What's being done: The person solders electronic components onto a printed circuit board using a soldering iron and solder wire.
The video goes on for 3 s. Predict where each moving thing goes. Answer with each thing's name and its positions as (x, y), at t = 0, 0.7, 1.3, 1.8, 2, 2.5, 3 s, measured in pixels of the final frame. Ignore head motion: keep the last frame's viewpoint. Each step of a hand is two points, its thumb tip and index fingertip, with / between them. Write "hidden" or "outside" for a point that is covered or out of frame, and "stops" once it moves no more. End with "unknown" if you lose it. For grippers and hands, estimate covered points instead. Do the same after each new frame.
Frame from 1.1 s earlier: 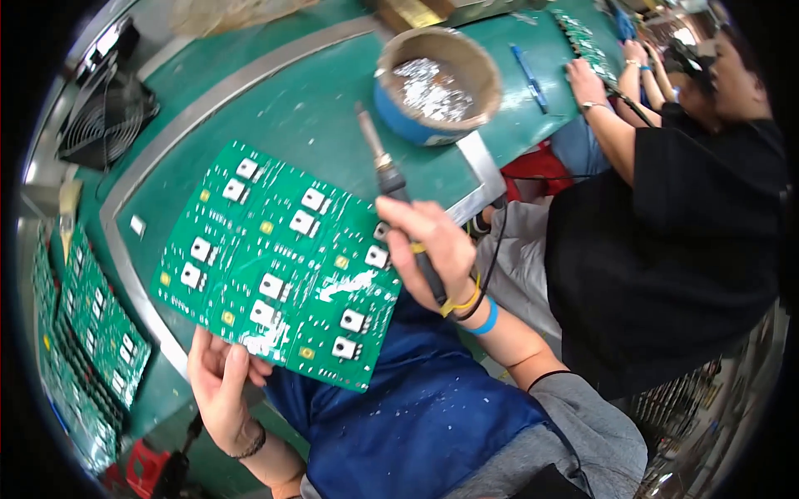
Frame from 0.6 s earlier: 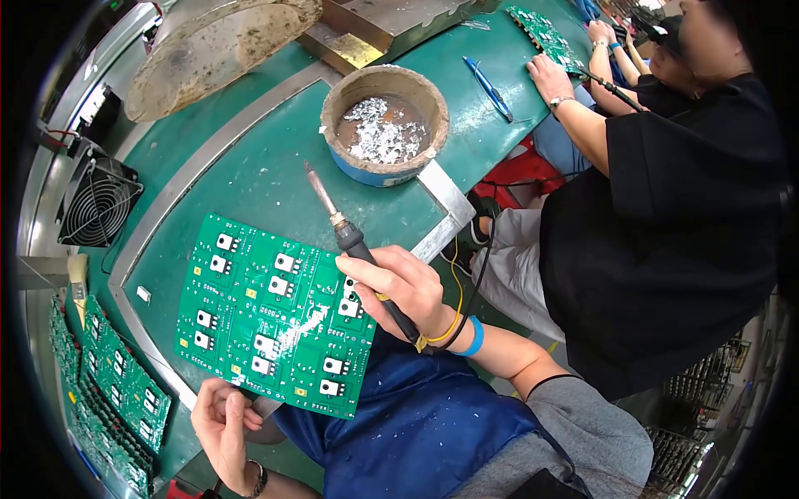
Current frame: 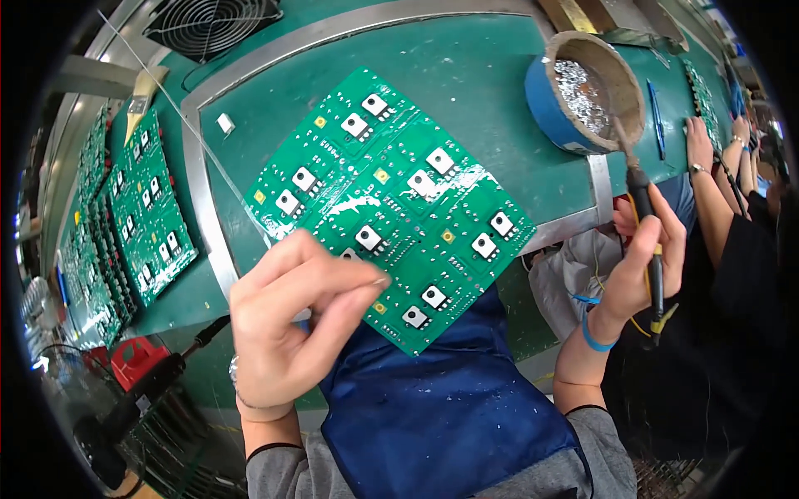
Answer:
green circuit board panel: (386, 207) (386, 207) (386, 207) (386, 207) (386, 207) (383, 205) (371, 201)
soldering iron with black handle: (642, 202) (536, 266) (532, 261) (530, 261) (529, 262) (530, 267) (648, 204)
thin silver solder wire: (215, 162) (256, 169) (247, 191) (249, 190) (250, 188) (246, 217) (228, 242)
left hand: (359, 286)/(367, 272) (394, 238)/(399, 212) (389, 256)/(407, 216) (394, 260)/(410, 217) (396, 259)/(408, 215) (418, 317)/(434, 284) (406, 348)/(425, 313)
right hand: (657, 221)/(657, 192) (567, 278)/(561, 259) (562, 266)/(550, 250) (559, 267)/(549, 250) (558, 271)/(548, 249) (561, 275)/(552, 253) (682, 221)/(672, 193)

